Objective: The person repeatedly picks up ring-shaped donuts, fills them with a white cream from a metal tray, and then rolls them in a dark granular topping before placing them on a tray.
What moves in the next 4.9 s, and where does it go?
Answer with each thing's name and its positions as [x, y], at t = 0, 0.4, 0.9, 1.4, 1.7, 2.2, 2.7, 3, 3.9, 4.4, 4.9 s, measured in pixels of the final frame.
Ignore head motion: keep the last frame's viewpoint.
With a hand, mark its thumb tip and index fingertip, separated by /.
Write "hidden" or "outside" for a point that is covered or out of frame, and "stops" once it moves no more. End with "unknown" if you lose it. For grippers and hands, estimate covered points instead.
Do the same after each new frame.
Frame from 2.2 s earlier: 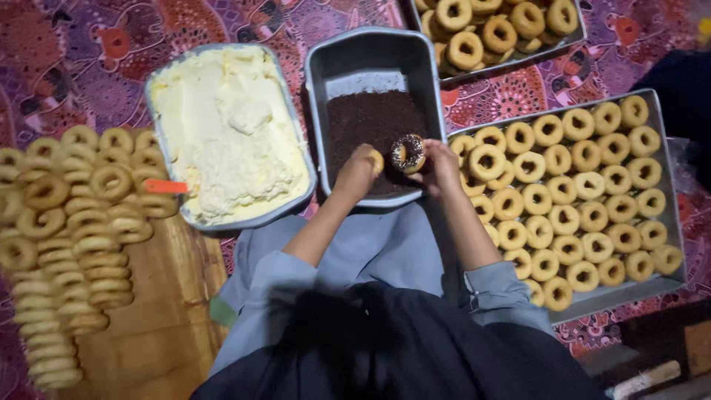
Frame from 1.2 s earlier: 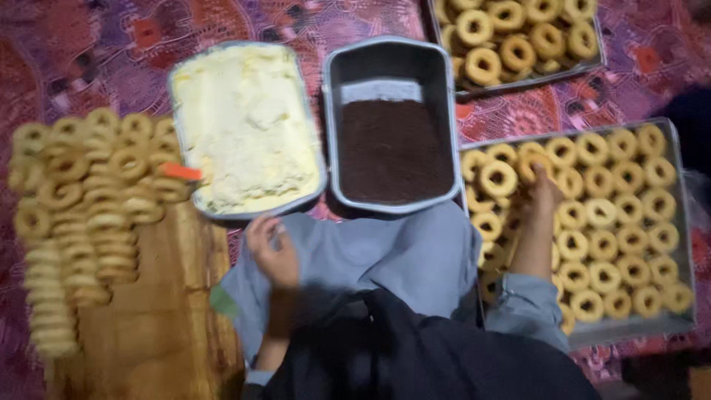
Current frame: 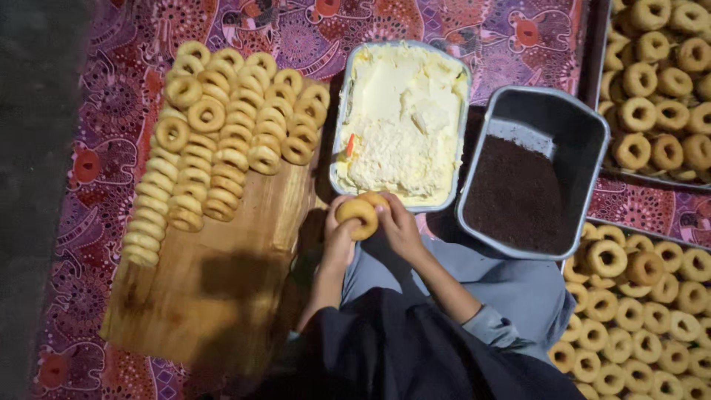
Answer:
gray tub of chocolate sprinkles: [532, 172] [532, 172] [532, 172] [532, 172] [532, 172] [532, 172] [532, 172] [532, 172] [520, 169] [528, 156] [534, 149]
browned ring donut: [373, 206] [383, 186] [395, 172] [457, 195] [527, 206] [549, 195] [621, 226] [678, 271] [680, 265] stops
golden ring donut: [355, 218] [348, 210] [357, 210] [406, 210] [483, 181] [496, 184] [610, 235] [666, 277] hidden hidden hidden
left hand: [353, 220]/[343, 196] [331, 202]/[342, 197] [330, 208]/[356, 196] [387, 209]/[403, 195] [481, 189]/[480, 182] [483, 181]/[495, 179] [529, 209]/[523, 198] [489, 237]/[490, 229] [425, 305]/[423, 287] [429, 294]/[428, 284] [428, 286]/[430, 278]
right hand: [387, 204]/[391, 188] [383, 198]/[378, 185] [386, 194]/[382, 181] [447, 211]/[452, 197] [518, 211]/[522, 201] [544, 212]/[552, 201] [634, 235]/[628, 226] [692, 272]/[682, 273] [488, 218]/[481, 215] [491, 217]/[485, 210] [492, 217]/[492, 212]

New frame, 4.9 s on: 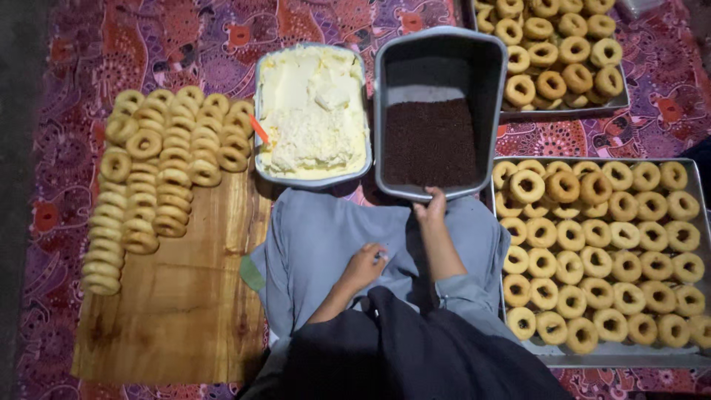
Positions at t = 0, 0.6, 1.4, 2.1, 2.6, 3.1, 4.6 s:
golden ring donut: [144, 144] [144, 144] [139, 124] [259, 197] [347, 196] [366, 113] [327, 171]
golden ring donut: [116, 167] [116, 167] [118, 115] [263, 211] [307, 223] [299, 214] [291, 205]
left hand: [383, 260]/[383, 253] [193, 165]/[165, 172] [147, 128]/[112, 128] [274, 209]/[260, 194] [311, 217]/[315, 210] [284, 213]/[299, 207] [277, 208]/[294, 197]
right hand: [428, 187]/[430, 184] [432, 203]/[425, 202] [386, 217]/[385, 211] [358, 217]/[354, 211] [354, 199]/[358, 181] [371, 124]/[373, 108] [359, 168]/[340, 163]

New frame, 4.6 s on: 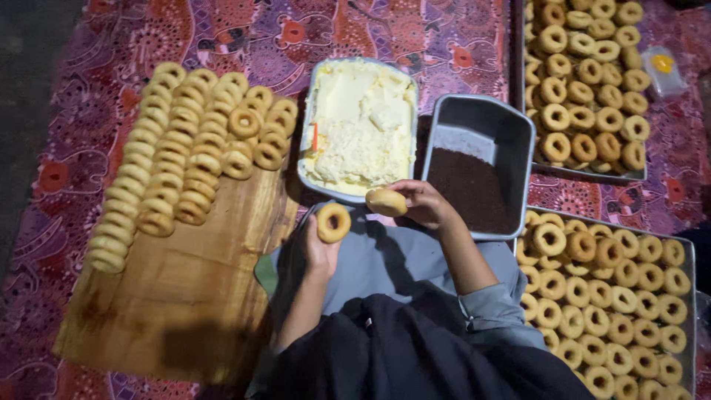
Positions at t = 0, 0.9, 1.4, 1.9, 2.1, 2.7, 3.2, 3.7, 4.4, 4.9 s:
golden ring donut: [387, 201] [383, 192] [365, 158] [344, 190] [370, 171] [476, 201] [474, 189] [602, 244] hidden hidden
golden ring donut: [332, 222] [332, 212] [333, 203] [335, 203] [352, 201] [452, 192] [483, 193] [605, 247] hidden hidden
left hand: [307, 217]/[325, 208] [312, 209]/[330, 200] [313, 199]/[329, 191] [320, 199]/[336, 189] [329, 201]/[345, 192] [439, 198]/[438, 195] [446, 188]/[458, 187] [455, 203]/[453, 185] [241, 213]/[234, 206] [253, 125]/[236, 124]
right hand: [408, 200]/[388, 190] [392, 193]/[383, 186] [360, 180]/[357, 168] [352, 195]/[352, 179] [366, 199]/[366, 181] [477, 206]/[478, 198] [489, 203]/[499, 190] [597, 254]/[600, 247] [645, 262]/[658, 261] [567, 247]/[569, 245]

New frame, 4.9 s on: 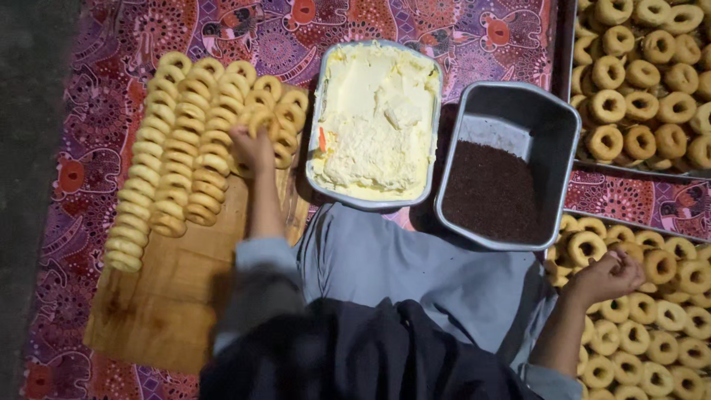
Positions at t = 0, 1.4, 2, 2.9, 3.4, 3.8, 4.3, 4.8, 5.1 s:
golden ring donut: [261, 122] [359, 165] [342, 187] [400, 219] [506, 203] [525, 206] [516, 199] [581, 278] [585, 276]
golden ring donut: [249, 159] [341, 212] [342, 208] [388, 222] [455, 209] [480, 179] [501, 201] [569, 283] [575, 283]
left hand: [265, 129]/[248, 129] [317, 208]/[338, 196] [320, 201]/[341, 191] [377, 213]/[389, 200] [445, 204]/[447, 200] [471, 183]/[473, 180] [481, 194]/[492, 194] [389, 204]/[392, 200] [281, 207]/[282, 202]
right hand: [615, 253]/[618, 251] [362, 179]/[360, 167] [354, 201]/[348, 192] [407, 232]/[405, 222] [490, 209]/[493, 201] [530, 210]/[529, 202] [527, 209]/[531, 198] [581, 282]/[579, 282] [582, 275]/[574, 281]

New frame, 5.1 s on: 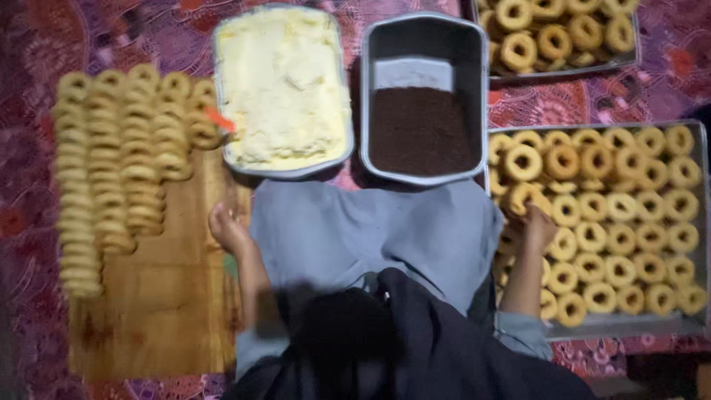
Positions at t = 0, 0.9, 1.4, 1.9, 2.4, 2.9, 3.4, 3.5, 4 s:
golden ring donut: [206, 134] [245, 226] [290, 224] [241, 172] [238, 185] [306, 158] [429, 145] [440, 147] [419, 133]
golden ring donut: hidden [239, 232] [284, 227] [269, 189] [266, 192] [298, 182] [398, 135] [400, 140] [410, 144]
left hand: [218, 205]/[220, 200] [241, 218]/[230, 222] [269, 218]/[274, 216] [246, 188]/[262, 174] [249, 191]/[261, 175] [278, 186]/[292, 171] [396, 144]/[393, 136] [400, 136]/[398, 128] [399, 136]/[411, 130]
right hand: [528, 200]/[523, 207] [359, 202]/[357, 186] [290, 241]/[287, 217] [257, 184]/[247, 173] [263, 184]/[253, 175] [310, 181]/[306, 167] [439, 150]/[437, 144] [451, 146]/[447, 140] [432, 136]/[441, 120]

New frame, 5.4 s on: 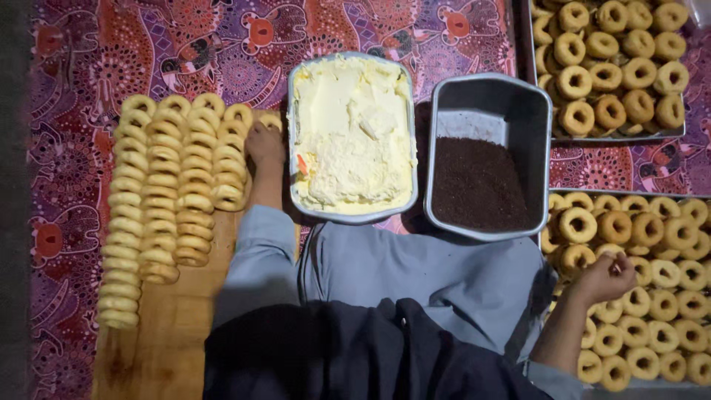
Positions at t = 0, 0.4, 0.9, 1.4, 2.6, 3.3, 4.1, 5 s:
golden ring donut: [267, 126] [274, 248] [350, 257] [332, 178] [347, 229] [504, 196] [677, 220] hidden
golden ring donut: [268, 119] [269, 256] [337, 281] [315, 240] [344, 233] [455, 179] [664, 228] hidden
left hand: [275, 132]/[270, 129] [270, 243]/[272, 242] [314, 261]/[320, 257] [291, 234]/[308, 224] [328, 223]/[343, 208] [443, 173]/[449, 177] [435, 203]/[429, 184] [226, 240]/[206, 240]
right hand: [610, 249]/[621, 250] [491, 206]/[489, 199] [353, 264]/[347, 241] [334, 194]/[329, 184] [370, 233]/[360, 221] [508, 198]/[505, 184] [676, 229]/[676, 228] [699, 227]/[708, 234]

